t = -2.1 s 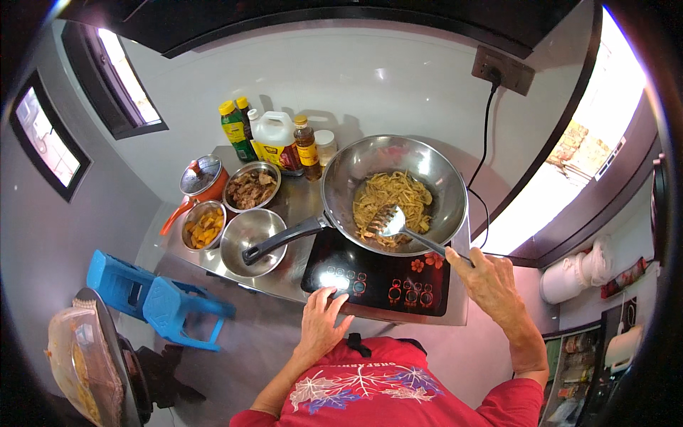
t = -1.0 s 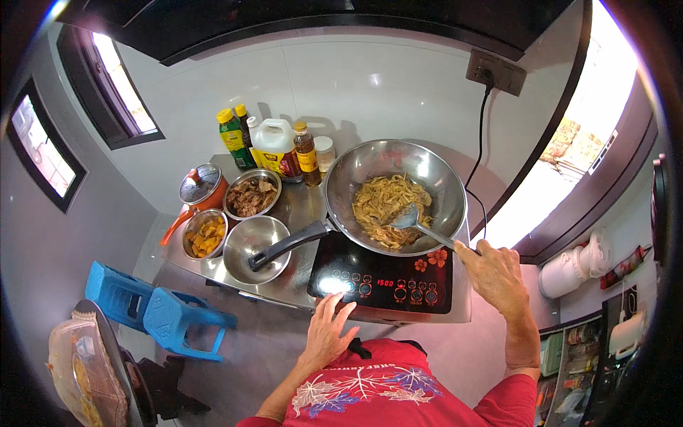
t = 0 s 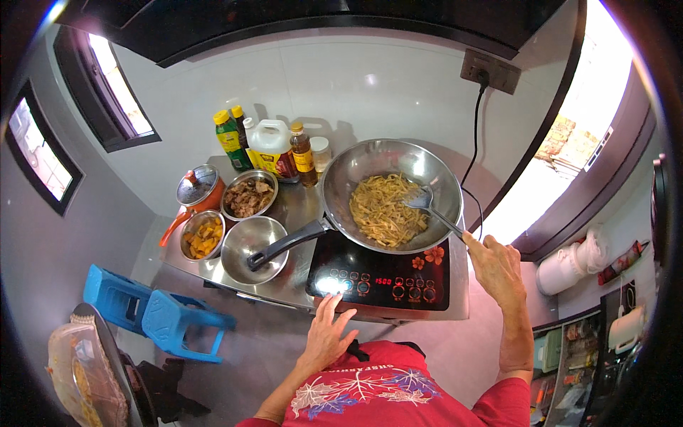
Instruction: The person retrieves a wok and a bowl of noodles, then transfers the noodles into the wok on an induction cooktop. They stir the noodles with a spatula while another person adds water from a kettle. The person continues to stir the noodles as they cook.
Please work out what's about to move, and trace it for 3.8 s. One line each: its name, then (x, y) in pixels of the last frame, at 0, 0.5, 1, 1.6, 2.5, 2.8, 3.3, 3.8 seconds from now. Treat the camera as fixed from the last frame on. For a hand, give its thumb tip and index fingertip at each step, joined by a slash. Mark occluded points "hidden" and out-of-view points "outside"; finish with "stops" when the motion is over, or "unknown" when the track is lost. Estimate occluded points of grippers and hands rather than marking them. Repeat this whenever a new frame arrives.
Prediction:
metal slotted spatula: (435, 215) (444, 212) (432, 214) (425, 208) (439, 223) (460, 225) (440, 220) (420, 238)
left hand: (356, 332)/(354, 312) (347, 321)/(345, 307) (344, 319)/(341, 306) (343, 309)/(340, 297) (359, 319)/(358, 306) (356, 324)/(354, 311) stops
right hand: (471, 254)/(465, 238) (469, 248)/(470, 242) (458, 246)/(456, 232) (453, 241)/(449, 223) (476, 254)/(469, 239) (504, 251)/(494, 241) (487, 253)/(476, 240) (475, 266)/(463, 252)

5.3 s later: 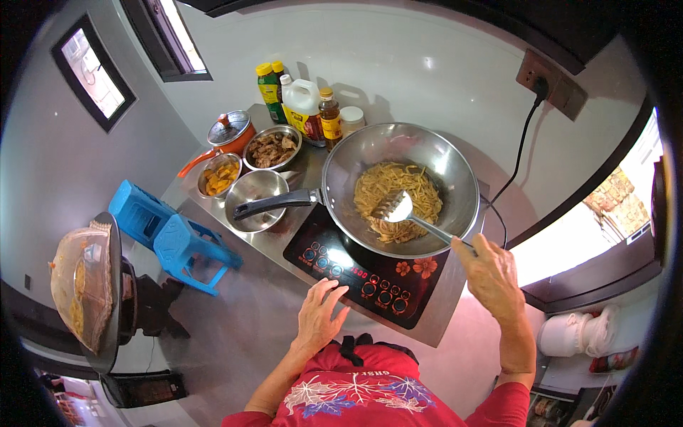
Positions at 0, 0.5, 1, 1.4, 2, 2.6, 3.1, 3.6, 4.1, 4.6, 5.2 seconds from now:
metal slotted spatula: (420, 223) (432, 238) (423, 230) (417, 219) (405, 227) (399, 204) (406, 220) (410, 213) (412, 207) (413, 213) (405, 222)
left hand: (347, 310)/(346, 289) (346, 310)/(345, 288) (347, 310)/(345, 288) (343, 306)/(345, 289) (331, 309)/(337, 296) (327, 301)/(336, 270) (331, 298)/(338, 268) (332, 297)/(339, 268) (329, 295)/(334, 267) (306, 268)/(296, 235) (314, 278)/(297, 233)
right hand: (472, 262)/(462, 242) (488, 272)/(477, 257) (473, 270)/(461, 251) (458, 262)/(449, 244) (433, 279)/(428, 254) (429, 260)/(425, 236) (432, 274)/(430, 247) (438, 267)/(435, 245) (437, 255)/(436, 236) (434, 264)/(434, 245) (424, 278)/(427, 257)

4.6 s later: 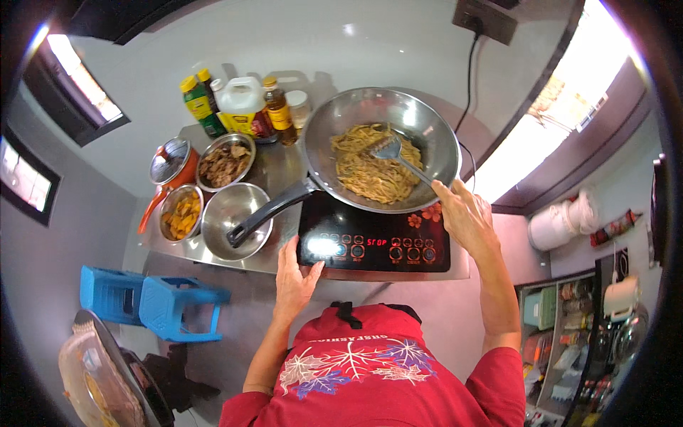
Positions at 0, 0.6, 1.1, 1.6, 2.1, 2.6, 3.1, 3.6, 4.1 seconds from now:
metal slotted spatula: (408, 165) (404, 177) (414, 204) (411, 174) (418, 178) (416, 161) (425, 168) (446, 172) (453, 172)
right hand: (446, 204)/(438, 187) (444, 219)/(438, 200) (460, 242)/(451, 225) (449, 211)/(441, 196) (463, 210)/(452, 198) (461, 189)/(452, 179) (464, 202)/(453, 188) (491, 213)/(484, 197) (494, 212)/(488, 196)

